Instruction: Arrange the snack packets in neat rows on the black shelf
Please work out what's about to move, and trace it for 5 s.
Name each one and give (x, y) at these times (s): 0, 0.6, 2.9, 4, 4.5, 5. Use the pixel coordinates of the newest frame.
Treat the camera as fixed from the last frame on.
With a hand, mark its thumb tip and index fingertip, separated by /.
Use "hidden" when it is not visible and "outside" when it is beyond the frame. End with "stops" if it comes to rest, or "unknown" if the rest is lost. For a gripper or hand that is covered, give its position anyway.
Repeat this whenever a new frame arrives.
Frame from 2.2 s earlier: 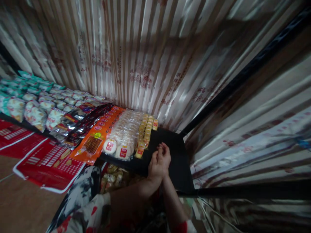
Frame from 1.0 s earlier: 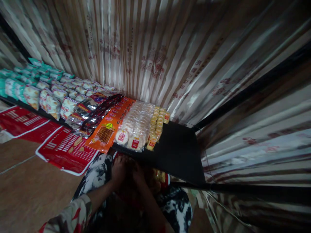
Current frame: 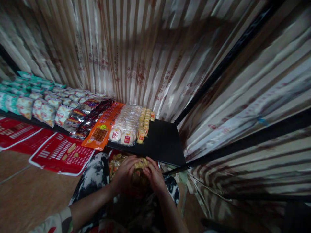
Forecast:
small yellow snack packet with red label: (140, 164) (147, 155) (154, 118) stops
left hand: (134, 166)/(140, 162) (144, 146)/(144, 147) unknown
right hand: (148, 162)/(147, 158) (155, 158)/(154, 154) (156, 139)/(156, 133) (125, 158)/(123, 156) (130, 160)/(129, 157) (145, 163)/(142, 159)

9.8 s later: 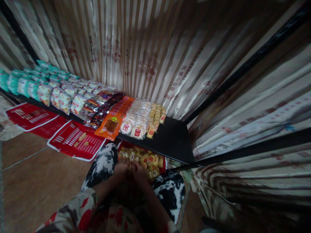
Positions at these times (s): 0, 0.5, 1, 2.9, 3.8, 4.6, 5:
small yellow snack packet with red label: (130, 166) (138, 157) (151, 157) (162, 121) stops
left hand: (126, 165)/(130, 161) (137, 158)/(138, 149) (150, 158)/(147, 152) (166, 126)/(165, 123) (148, 158)/(152, 156) (126, 156)/(127, 152) (131, 153)/(132, 150)
right hand: (134, 166)/(131, 163) (140, 161)/(138, 157) (160, 156)/(160, 152) (164, 122)/(163, 119) (151, 152)/(150, 148) (130, 167)/(126, 164) (133, 159)/(132, 155)

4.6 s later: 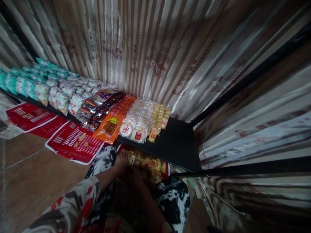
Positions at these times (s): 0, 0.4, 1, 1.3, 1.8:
small yellow snack packet with red label: hidden (131, 163) (150, 161) (161, 153) (169, 132)
left hand: (125, 160)/(127, 156) (131, 158)/(132, 154) (146, 161)/(148, 159) (156, 156)/(159, 151) (169, 141)/(168, 135)
right hand: (129, 172)/(126, 169) (132, 165)/(131, 160) (154, 166)/(152, 159) (163, 159)/(164, 152) (169, 137)/(169, 135)

